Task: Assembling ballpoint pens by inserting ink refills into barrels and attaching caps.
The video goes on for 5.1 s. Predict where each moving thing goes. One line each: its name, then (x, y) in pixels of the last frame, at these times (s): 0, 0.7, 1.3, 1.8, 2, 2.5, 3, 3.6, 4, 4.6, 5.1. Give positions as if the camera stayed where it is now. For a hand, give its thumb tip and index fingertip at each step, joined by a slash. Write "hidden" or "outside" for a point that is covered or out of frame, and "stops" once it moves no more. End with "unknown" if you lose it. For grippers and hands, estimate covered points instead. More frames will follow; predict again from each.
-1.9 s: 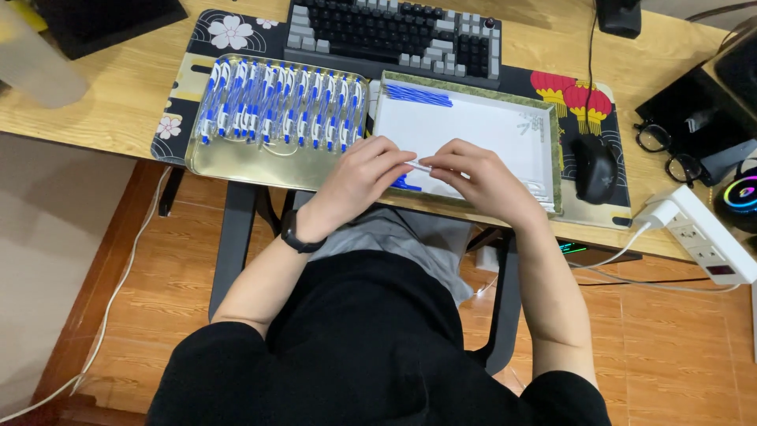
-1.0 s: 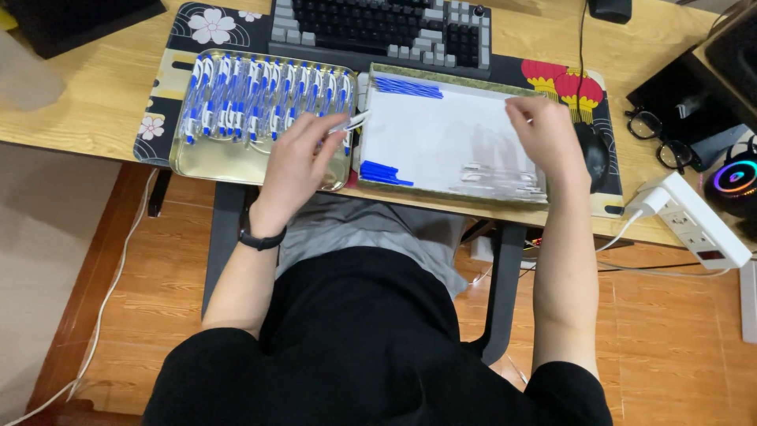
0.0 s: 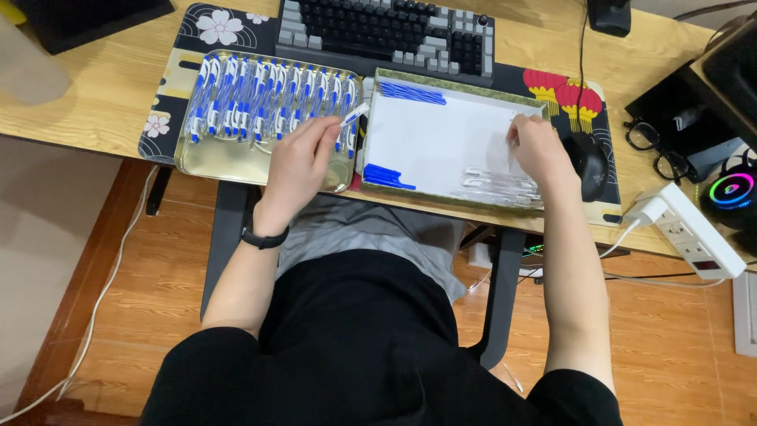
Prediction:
clear pen barrel with white clip: (347, 118) (401, 164) (401, 166) (398, 166) (397, 166) (396, 165) (393, 157) (360, 137) (362, 137) (363, 140) (355, 129)
left hand: (339, 128)/(345, 124) (396, 171)/(408, 158) (392, 173)/(405, 161) (396, 172)/(407, 158) (396, 175)/(405, 162) (396, 175)/(403, 163) (388, 168)/(397, 157) (362, 145)/(366, 134) (364, 147)/(368, 136) (366, 148)/(370, 136) (356, 142)/(358, 127)
right hand: (519, 146)/(512, 141) (446, 155)/(442, 147) (430, 160)/(428, 153) (426, 165)/(426, 158) (425, 166)/(425, 159) (423, 163)/(422, 156) (428, 145)/(417, 151) (384, 164)/(383, 157) (380, 169)/(379, 163) (393, 165)/(392, 159) (442, 137)/(442, 129)

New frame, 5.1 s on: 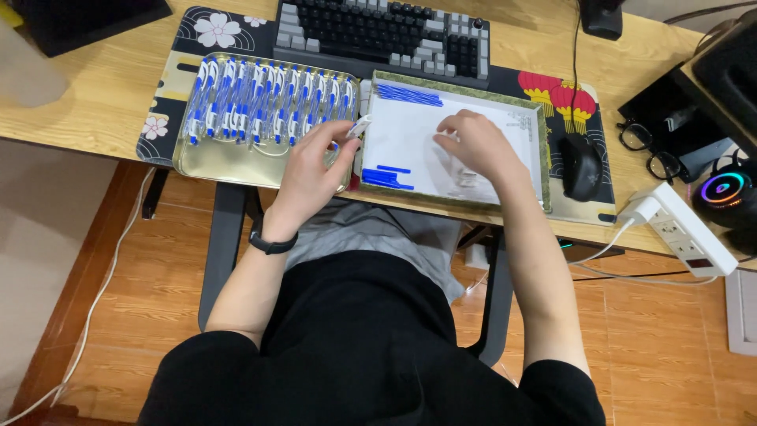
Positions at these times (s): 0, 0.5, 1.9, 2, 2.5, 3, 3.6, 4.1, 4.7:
clear pen barrel with white clip: (352, 131) (334, 124) (331, 121) (334, 119) (345, 144) (357, 156) stops
thin blue ink refill: hidden hidden hidden hidden (415, 132) (408, 145) (384, 150) hidden hidden
left hand: (353, 144)/(356, 130) (341, 130)/(333, 115) (344, 134)/(331, 94) (346, 137)/(332, 90) (358, 144)/(368, 131) (373, 158)/(379, 155) (376, 160)/(385, 149) stops
right hand: (439, 139)/(438, 131) (498, 128)/(499, 121) (428, 95)/(434, 99) (429, 97)/(434, 99) (431, 134)/(422, 131) (435, 144)/(425, 142) (441, 162)/(437, 111) (474, 179)/(474, 173) (525, 125)/(520, 122)

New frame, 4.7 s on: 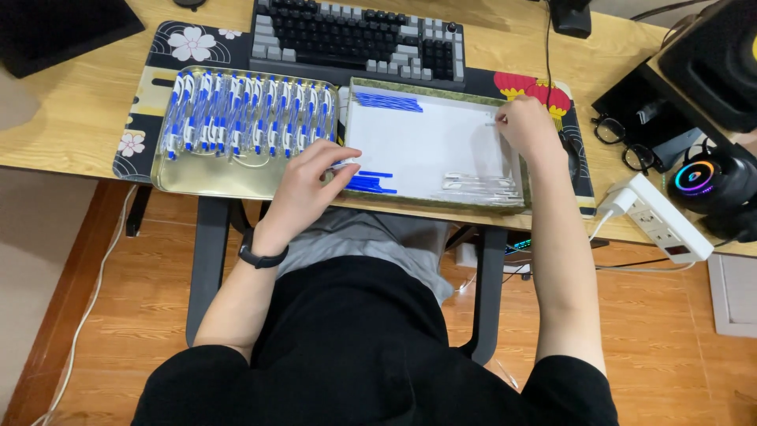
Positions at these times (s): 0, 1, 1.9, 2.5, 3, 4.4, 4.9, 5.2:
clear pen barrel with white clip: (338, 166) (347, 172) (348, 179) (362, 186) (363, 188) (382, 184) (384, 186) (389, 194)
blue pen cap piece: (376, 174) (374, 175) (390, 155) (395, 177) (398, 186) (404, 186) (406, 188) (412, 199)
left hand: (355, 167)/(362, 155) (359, 173)/(364, 163) (365, 178)/(372, 168) (381, 187)/(387, 177) (385, 192)/(388, 183) (373, 182)/(380, 178) (373, 185)/(381, 181) (381, 192)/(386, 190)
right hand: (502, 124)/(497, 121) (378, 174)/(378, 171) (389, 161)/(384, 147) (397, 179)/(396, 170) (409, 188)/(410, 170) (411, 186)/(412, 182) (411, 192)/(402, 180) (425, 196)/(400, 190)

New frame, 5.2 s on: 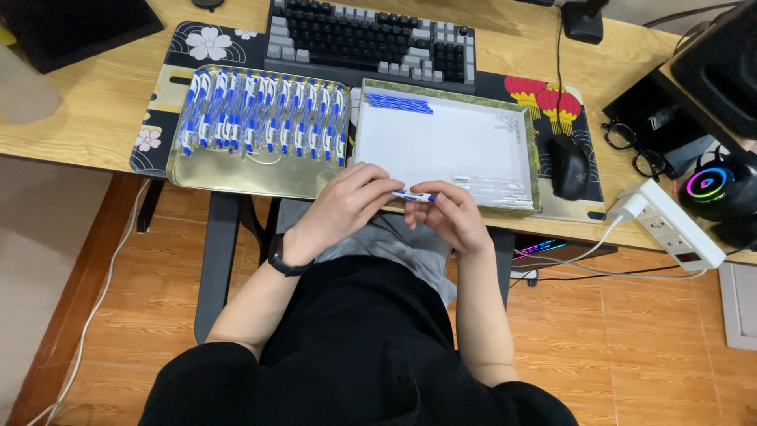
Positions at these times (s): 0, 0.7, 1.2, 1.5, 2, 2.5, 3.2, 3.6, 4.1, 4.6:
clear pen barrel with white clip: (402, 194) (402, 196) (405, 194) (405, 193) (405, 193) (397, 187) (213, 98) (237, 94) hidden hidden
left hand: (396, 191)/(401, 189) (397, 194)/(402, 190) (399, 193)/(402, 188) (400, 193)/(404, 186) (399, 195)/(405, 187) (392, 186)/(397, 180) (215, 99)/(211, 86) (242, 97)/(240, 83) (253, 105)/(261, 99) (278, 103)/(278, 96)
right hand: (438, 196)/(413, 190) (433, 199)/(416, 195) (444, 185)/(408, 185) (444, 184)/(408, 185) (440, 186)/(412, 190) (457, 181)/(424, 167) (497, 173)/(478, 171) (487, 174)/(470, 178) (482, 177)/(466, 180) (476, 161)/(463, 159)

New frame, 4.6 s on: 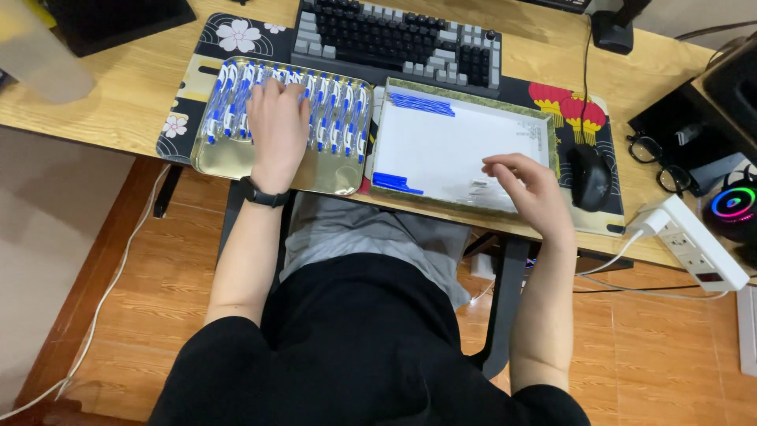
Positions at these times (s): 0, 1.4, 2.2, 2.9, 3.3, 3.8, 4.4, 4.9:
clear pen barrel with white clip: hidden (479, 145) (346, 128) (355, 135) (356, 139) (358, 144) (371, 152) (387, 174)
left hand: (301, 99)/(302, 92) (365, 135)/(374, 130) (353, 137)/(359, 122) (363, 144)/(366, 129) (364, 145)/(367, 130) (367, 149)/(372, 131) (379, 159)/(385, 144) (396, 181)/(405, 168)
right hand: (496, 167)/(483, 164) (484, 152)/(479, 146) (397, 173)/(397, 166) (392, 176)/(392, 174) (432, 136)/(430, 133) (518, 107)/(519, 123) (520, 141)/(519, 140) (437, 161)/(430, 151)

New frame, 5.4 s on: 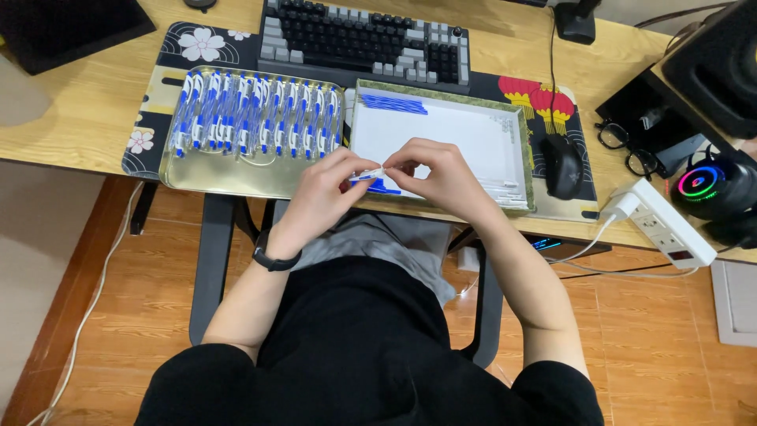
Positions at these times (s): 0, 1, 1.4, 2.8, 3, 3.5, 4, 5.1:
clear pen barrel with white clip: (363, 175) (360, 176) (358, 172) (350, 161) (346, 160) (342, 160) stops
thin blue ink refill: hidden hidden hidden (395, 105) (404, 105) (399, 147) (398, 157) (357, 154)
left hand: (369, 180)/(379, 170) (365, 179)/(377, 169) (365, 175)/(375, 165) (363, 168)/(364, 155) (359, 161)/(366, 143) (359, 159)/(362, 150) (361, 162)/(366, 156) (355, 160)/(361, 147)
right hand: (390, 171)/(382, 169) (385, 168)/(380, 170) (394, 129)/(402, 151) (416, 105)/(413, 104) (416, 111)/(411, 110) (410, 146)/(397, 142) (406, 154)/(395, 154) (384, 157)/(382, 155)

